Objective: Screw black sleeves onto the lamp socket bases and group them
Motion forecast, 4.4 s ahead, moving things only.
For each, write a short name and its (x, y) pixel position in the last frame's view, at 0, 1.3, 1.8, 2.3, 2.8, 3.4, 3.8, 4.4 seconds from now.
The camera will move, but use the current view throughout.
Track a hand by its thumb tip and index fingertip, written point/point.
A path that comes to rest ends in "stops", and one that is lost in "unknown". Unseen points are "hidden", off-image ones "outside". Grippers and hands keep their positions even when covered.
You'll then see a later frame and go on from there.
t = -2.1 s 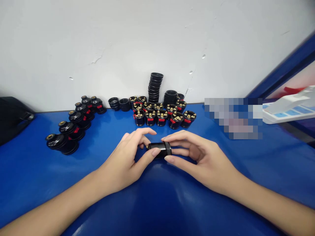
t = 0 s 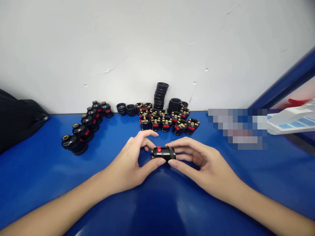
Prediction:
black lamp socket base with red switch: (163, 153) (168, 157) (167, 158) (168, 158) (168, 158) (169, 151) (169, 154) (169, 158)
black domed socket cap: (121, 107) (121, 107) (123, 107) (123, 103) (144, 142) (151, 148) (153, 152) (156, 156)
left hand: (161, 159)/(158, 137) (143, 139)/(148, 129) (122, 108)/(122, 109) (121, 102)/(122, 106) (141, 147)/(140, 150) (153, 154)/(150, 138) (158, 157)/(162, 144) (159, 147)/(159, 158)
right hand: (169, 161)/(168, 149) (167, 168)/(166, 146) (169, 166)/(165, 150) (169, 166)/(166, 151) (170, 165)/(164, 150) (170, 161)/(167, 149) (173, 161)/(164, 148) (176, 161)/(166, 153)

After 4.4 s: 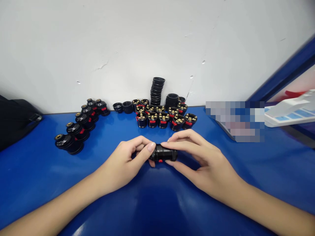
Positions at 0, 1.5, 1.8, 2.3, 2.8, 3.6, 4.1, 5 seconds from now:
black domed socket cap: (153, 153) (152, 147) (153, 149) (153, 149) (153, 150) (152, 150) (153, 149) (164, 151)
left hand: (156, 143)/(157, 154) (154, 151)/(155, 135) (154, 157)/(158, 137) (156, 158)/(155, 132) (157, 160)/(156, 134) (154, 152)/(158, 137) (156, 157)/(156, 140) (157, 162)/(159, 142)
right hand: (174, 157)/(162, 149) (167, 156)/(167, 142) (168, 156)/(168, 143) (168, 156)/(168, 144) (168, 156)/(167, 144) (167, 159)/(167, 145) (167, 157)/(168, 144) (165, 163)/(164, 153)

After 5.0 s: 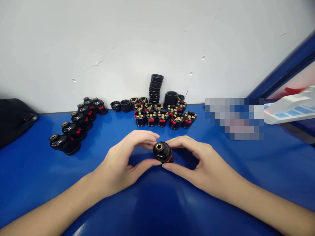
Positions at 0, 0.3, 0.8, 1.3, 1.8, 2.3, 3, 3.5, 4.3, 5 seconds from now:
black lamp socket base with red switch: (164, 156) (165, 159) (124, 130) (102, 120) (98, 114) stops
black domed socket cap: (161, 150) (162, 152) (121, 124) (100, 115) (95, 109) stops
black lamp socket base with red switch: (140, 119) (140, 119) (140, 119) (140, 119) (140, 119) (140, 119) (139, 123) (142, 141) stops
left hand: (155, 162)/(157, 141) (159, 166)/(174, 152) (126, 131)/(129, 122) (123, 135)/(116, 126) (125, 133)/(115, 123) (130, 133)/(127, 112) (138, 138)/(145, 123) (128, 126)/(132, 114) (126, 124)/(127, 108) (127, 122)/(127, 107)
right hand: (163, 162)/(163, 152) (163, 166)/(160, 156) (165, 163)/(159, 149) (165, 162)/(159, 150) (165, 162)/(159, 151) (166, 162)/(160, 152) (166, 162)/(158, 153) (166, 164)/(156, 148) (165, 165)/(156, 150) (165, 165)/(156, 151)

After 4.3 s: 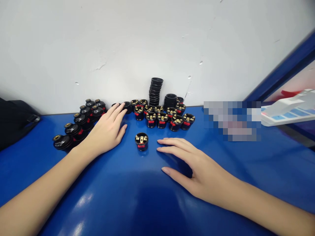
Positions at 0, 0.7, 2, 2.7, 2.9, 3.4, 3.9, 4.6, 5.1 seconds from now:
black lamp socket base with red switch: (142, 142) (142, 142) (141, 140) (154, 144) (156, 147) (158, 155) stops
black threaded ring sleeve: (127, 105) (125, 105) (162, 155) (167, 144) (166, 147) (168, 155) (168, 152) (170, 152) (167, 152)
left hand: (127, 125)/(128, 110) (128, 124)/(128, 108) (142, 152)/(157, 142) (158, 150)/(157, 137) (161, 146)/(160, 142) (162, 142)/(162, 149) (158, 164)/(167, 148) (156, 163)/(156, 137) (156, 163)/(158, 136)
right hand: (165, 165)/(156, 151) (165, 165)/(156, 152) (166, 160)/(162, 157) (169, 154)/(167, 138) (170, 156)/(167, 144) (171, 161)/(169, 156) (165, 163)/(166, 147) stops

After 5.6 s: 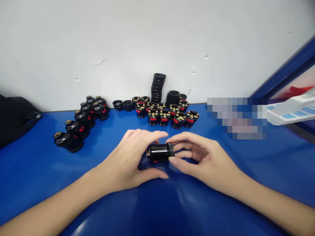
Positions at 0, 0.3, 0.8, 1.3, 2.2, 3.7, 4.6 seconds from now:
left hand: (166, 172)/(166, 136) (160, 161)/(164, 135) (158, 160)/(158, 128) (159, 163)/(164, 135) (156, 159)/(157, 126) (160, 162)/(159, 129) (156, 151)/(158, 128)

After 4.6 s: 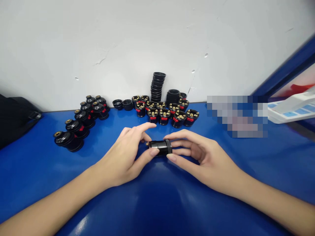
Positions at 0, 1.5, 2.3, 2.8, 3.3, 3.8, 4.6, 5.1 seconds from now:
black lamp socket base with red switch: (158, 148) (158, 148) (161, 151) (159, 149) (164, 151) stops
black threaded ring sleeve: (168, 147) (169, 147) (171, 148) (170, 149) (162, 158) stops
left hand: (155, 150)/(158, 127) (158, 156)/(162, 140) (160, 157)/(164, 143) (158, 151)/(162, 139) (146, 137)/(151, 125) (131, 122)/(123, 107) (130, 121)/(124, 110) (130, 121)/(123, 109)
right hand: (166, 156)/(166, 142) (168, 157)/(167, 141) (168, 157)/(168, 143) (167, 159)/(164, 142) (167, 158)/(162, 151) stops

